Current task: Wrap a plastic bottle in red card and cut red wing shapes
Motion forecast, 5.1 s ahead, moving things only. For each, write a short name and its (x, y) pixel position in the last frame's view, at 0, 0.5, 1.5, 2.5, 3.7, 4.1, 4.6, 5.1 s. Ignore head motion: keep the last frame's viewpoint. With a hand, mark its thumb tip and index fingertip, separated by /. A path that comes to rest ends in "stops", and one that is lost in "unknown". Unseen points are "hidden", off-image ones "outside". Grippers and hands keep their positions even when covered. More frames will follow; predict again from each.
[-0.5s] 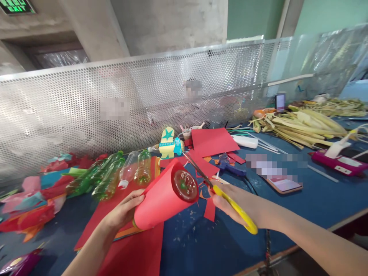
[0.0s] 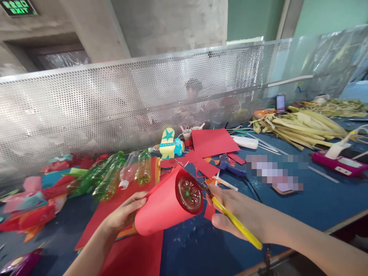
plastic bottle wrapped in red card: (168, 201) (169, 200) (170, 200) (166, 186) (186, 198) (184, 201) stops
yellow-handled scissors: (216, 202) (214, 199) (212, 197) (211, 157) hidden (202, 161) stops
right hand: (204, 221)/(202, 207) (200, 217)/(203, 208) (202, 206)/(204, 206) (207, 160)/(216, 165) (185, 168)/(186, 166) (197, 189)/(192, 186) (199, 189)/(194, 185) (199, 189)/(197, 191)

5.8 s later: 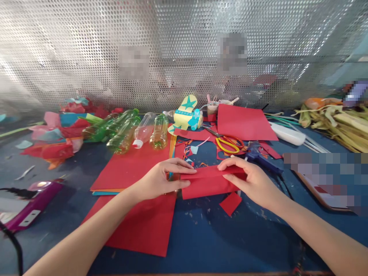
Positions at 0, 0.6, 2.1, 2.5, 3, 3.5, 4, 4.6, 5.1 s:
plastic bottle wrapped in red card: (208, 182) (207, 178) (199, 157) (199, 157) (198, 156) (202, 160) stops
blue hot glue gun with glue stick: (259, 157) (259, 157) (259, 157) (259, 157) (256, 152) (284, 160) (239, 184) (231, 185) (230, 184)
left hand: (190, 183)/(197, 174) (185, 175)/(198, 172) (185, 160)/(182, 153) (186, 160)/(183, 152) (186, 159)/(184, 151) (190, 168)/(189, 156) (190, 173)/(188, 152) (192, 177)/(192, 156) (193, 176)/(193, 157)
right hand: (225, 172)/(221, 172) (227, 170)/(220, 170) (250, 182)/(239, 183) (262, 183)/(254, 183) (260, 162)/(257, 152) (267, 164)/(260, 173) (222, 190)/(225, 202) (214, 192)/(221, 204) (213, 190)/(223, 203)

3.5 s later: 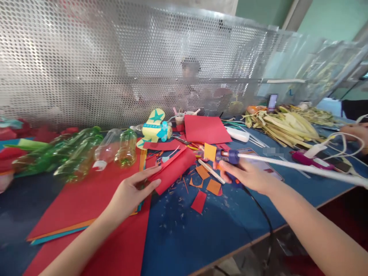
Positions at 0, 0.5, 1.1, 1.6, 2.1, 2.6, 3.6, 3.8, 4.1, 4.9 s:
blue hot glue gun with glue stick: (229, 157) (200, 184) (193, 188) (192, 186) (190, 186) (196, 175) (215, 155) (216, 153) (218, 151) (196, 171)
left hand: (160, 180)/(159, 169) (161, 186)/(158, 166) (163, 189)/(162, 169) (163, 189)/(163, 169) (162, 189)/(163, 170) (165, 189)/(161, 170) stops
right hand: (218, 163)/(217, 171) (186, 193)/(193, 205) (179, 197)/(190, 207) (177, 195)/(190, 206) (175, 195)/(184, 203) (182, 182)/(198, 195) (203, 161)/(219, 173) (205, 159)/(218, 170) (207, 157)/(221, 168) (184, 178)/(195, 188)

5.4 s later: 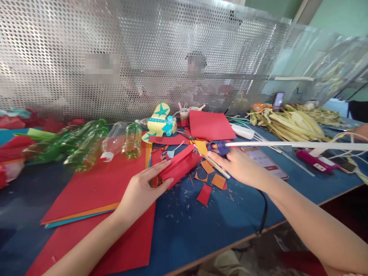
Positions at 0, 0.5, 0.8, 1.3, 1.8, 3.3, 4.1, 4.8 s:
blue hot glue gun with glue stick: (219, 148) (228, 141) (226, 148) (224, 152) (230, 156) stops
left hand: (170, 178)/(170, 162) (170, 178)/(169, 162) (168, 175)/(166, 161) (164, 172)/(164, 160) (167, 177)/(166, 162) (167, 179)/(174, 168) (166, 180)/(168, 176) (162, 177)/(160, 179)
right hand: (208, 153)/(218, 163) (216, 144)/(227, 159) (227, 157)/(227, 151) (235, 159)/(225, 152) (213, 156)/(208, 143) (196, 165)/(190, 157) (199, 165)/(195, 162) (204, 154)/(198, 157)

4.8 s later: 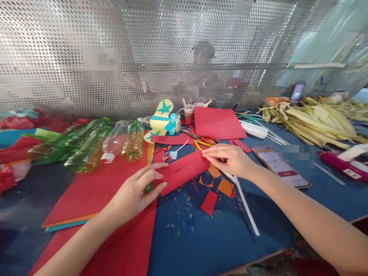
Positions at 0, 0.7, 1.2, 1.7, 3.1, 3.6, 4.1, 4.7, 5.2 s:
plastic bottle wrapped in red card: (180, 172) (179, 174) (181, 173) (184, 174) (182, 185) (181, 180) (176, 186) (179, 184) (176, 190)
left hand: (162, 183)/(159, 185) (164, 187)/(173, 182) (165, 186)/(171, 178) (168, 190)/(165, 166) (162, 166)/(173, 169) (153, 181)/(162, 159) (167, 179)/(165, 170) (164, 185)/(162, 165) (152, 172)/(156, 168)
right hand: (209, 158)/(202, 161) (195, 178)/(185, 172) (217, 147)/(214, 156) (206, 165)/(198, 153) (198, 174)/(186, 194) (193, 214)/(182, 173) (187, 219)/(181, 177) (193, 214)/(184, 172) (193, 218)/(184, 176)

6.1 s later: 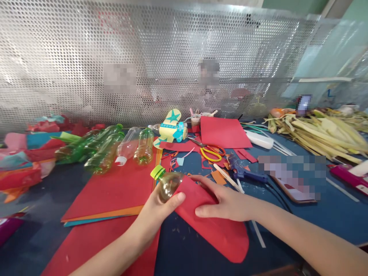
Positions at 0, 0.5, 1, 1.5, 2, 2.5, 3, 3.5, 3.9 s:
plastic bottle wrapped in red card: (204, 215) (192, 197) (185, 188) (174, 178) (183, 177) (180, 178) (171, 180) stops
left hand: (185, 189)/(182, 175) (174, 176)/(174, 170) (165, 170)/(169, 169) (153, 160)/(158, 162) (146, 166)/(161, 160) (144, 161)/(158, 163) (138, 161)/(149, 165) (140, 164)/(150, 166) (141, 165)/(148, 167)
right hand: (195, 217)/(185, 181) (207, 211)/(188, 178) (219, 210)/(191, 171) (216, 181)/(191, 177) (209, 198)/(197, 163) (203, 197)/(195, 164) (199, 206)/(196, 163) (198, 211)/(190, 172) (199, 210)/(190, 173)

